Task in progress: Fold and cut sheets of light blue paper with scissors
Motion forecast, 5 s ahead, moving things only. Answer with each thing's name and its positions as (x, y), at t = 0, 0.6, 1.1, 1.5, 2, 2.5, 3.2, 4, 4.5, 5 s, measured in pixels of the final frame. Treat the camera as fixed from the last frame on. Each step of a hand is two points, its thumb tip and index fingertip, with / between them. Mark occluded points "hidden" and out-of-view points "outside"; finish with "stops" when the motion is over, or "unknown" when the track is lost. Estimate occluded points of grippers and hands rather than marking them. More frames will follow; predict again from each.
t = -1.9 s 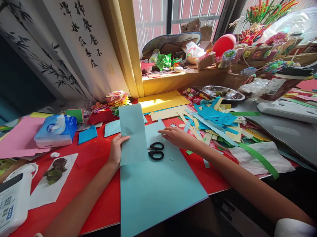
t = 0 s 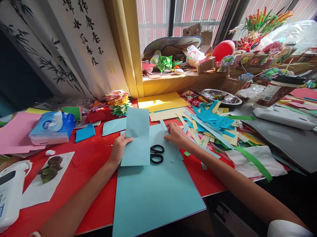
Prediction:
folded light blue paper: (137, 137) (137, 137) (159, 132) (160, 134) (156, 133) (150, 139) (152, 141) (154, 141) (153, 142) (150, 145)
light blue paper rectangle: hidden hidden hidden hidden hidden hidden hidden (146, 120) (130, 121) (128, 121)
light blue paper scraps: (164, 126) (186, 124) hidden hidden hidden hidden hidden hidden hidden hidden
left hand: (134, 137)/(136, 137) (134, 137)/(136, 135) (154, 159)/(154, 142) (145, 151)/(149, 151) (146, 144)/(145, 136) (140, 141)/(141, 134) (147, 147)/(146, 137) (132, 133)/(135, 126) (113, 127)/(122, 123) (121, 133)/(124, 127)
right hand: (166, 137)/(166, 129) (193, 124)/(191, 122) (165, 127)/(162, 129) (165, 127)/(163, 130) (164, 128)/(164, 133) (163, 130)/(160, 131) (162, 135)/(158, 136) (155, 141)/(161, 149) (156, 140)/(162, 148) (154, 143)/(156, 147)

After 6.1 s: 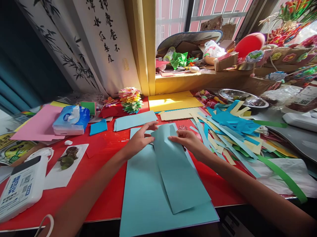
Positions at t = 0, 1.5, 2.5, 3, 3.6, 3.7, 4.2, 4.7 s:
folded light blue paper: (177, 168) (150, 171) (163, 186) (166, 188) (165, 190) (166, 190) (169, 183) (166, 178)
right hand: (170, 137)/(180, 143) (177, 179)/(166, 193) (163, 147)/(161, 145) (165, 147)/(161, 151) (164, 150)/(161, 152) (164, 150)/(160, 152) (165, 145)/(160, 139) (163, 149)/(156, 139)

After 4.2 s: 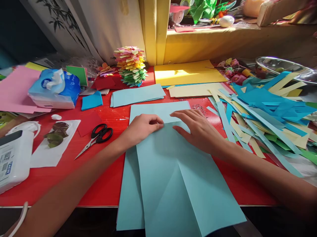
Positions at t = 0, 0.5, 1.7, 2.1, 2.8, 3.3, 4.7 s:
folded light blue paper: (177, 174) (173, 166) (173, 154) (173, 150) (169, 144) (166, 143) (163, 134)
left hand: (165, 125)/(165, 127) (150, 121)/(146, 123) (151, 113)/(148, 111) (152, 122)/(149, 111) (148, 116)/(147, 102) (151, 126)/(152, 107) (149, 123)/(156, 109)
right hand: (176, 127)/(168, 120) (172, 132)/(163, 120) (173, 129)/(166, 117) (174, 126)/(169, 114) (173, 129)/(169, 115) unknown

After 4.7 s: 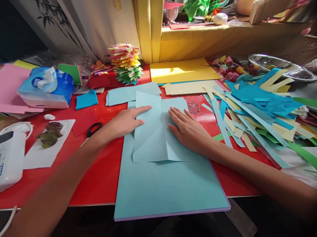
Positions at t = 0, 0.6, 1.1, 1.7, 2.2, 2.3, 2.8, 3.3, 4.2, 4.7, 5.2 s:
folded light blue paper: (158, 132) (157, 129) (157, 121) (157, 120) (157, 122) (157, 122) (156, 121) (155, 121) (187, 127) (184, 123) (183, 122)
left hand: (145, 121)/(151, 107) (146, 135)/(155, 122) (145, 125)/(153, 117) (148, 132)/(155, 118) (148, 133)/(154, 119) (147, 133)/(154, 119) (144, 136)/(153, 120) (142, 140)/(150, 120) (170, 152)/(170, 161) (160, 124)/(166, 122) (170, 137)/(172, 122)

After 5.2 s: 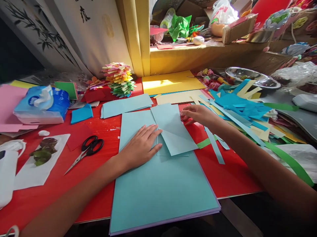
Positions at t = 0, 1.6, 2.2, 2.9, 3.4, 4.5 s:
folded light blue paper: (173, 130) (154, 110) (126, 103) hidden hidden hidden
stack of light blue paper rectangles: (126, 106) (126, 106) (126, 105) (123, 105) (119, 96) (121, 96)
left hand: (162, 145)/(163, 131) (129, 109)/(127, 99) (108, 100)/(103, 101) (111, 105)/(101, 106) (102, 104)/(94, 97) (102, 103)/(97, 86)
right hand: (181, 112)/(181, 117) (181, 101)/(180, 100) (147, 94)/(147, 96) (142, 100)/(148, 98) (144, 100)/(143, 97) (143, 87)/(141, 75)

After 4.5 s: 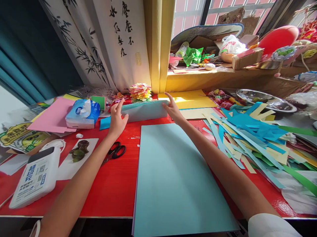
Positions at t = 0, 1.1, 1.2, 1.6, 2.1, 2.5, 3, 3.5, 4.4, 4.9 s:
stack of light blue paper rectangles: (144, 111) (142, 112) (142, 112) (142, 110) (140, 104) (144, 118) (143, 117) (146, 119) stops
large light blue paper sheet: (176, 174) (176, 174) (176, 174) (176, 174) (176, 174) (176, 174) (176, 174) (174, 167) stops
left hand: (128, 115)/(127, 102) (131, 119)/(130, 116) (131, 119)/(130, 116) (130, 118)/(127, 116) (124, 112)/(123, 108) (130, 122)/(128, 119) (129, 122)/(127, 114) (182, 231)/(182, 204) (174, 219)/(180, 210) (170, 219)/(175, 214)
right hand: (163, 104)/(161, 95) (161, 113)/(158, 111) (162, 114)/(158, 111) (162, 109)/(160, 108) (163, 104)/(162, 102) (160, 115)/(163, 114) (161, 117)/(164, 111) (211, 143)/(211, 145) (248, 227)/(236, 199) (224, 220)/(213, 212)

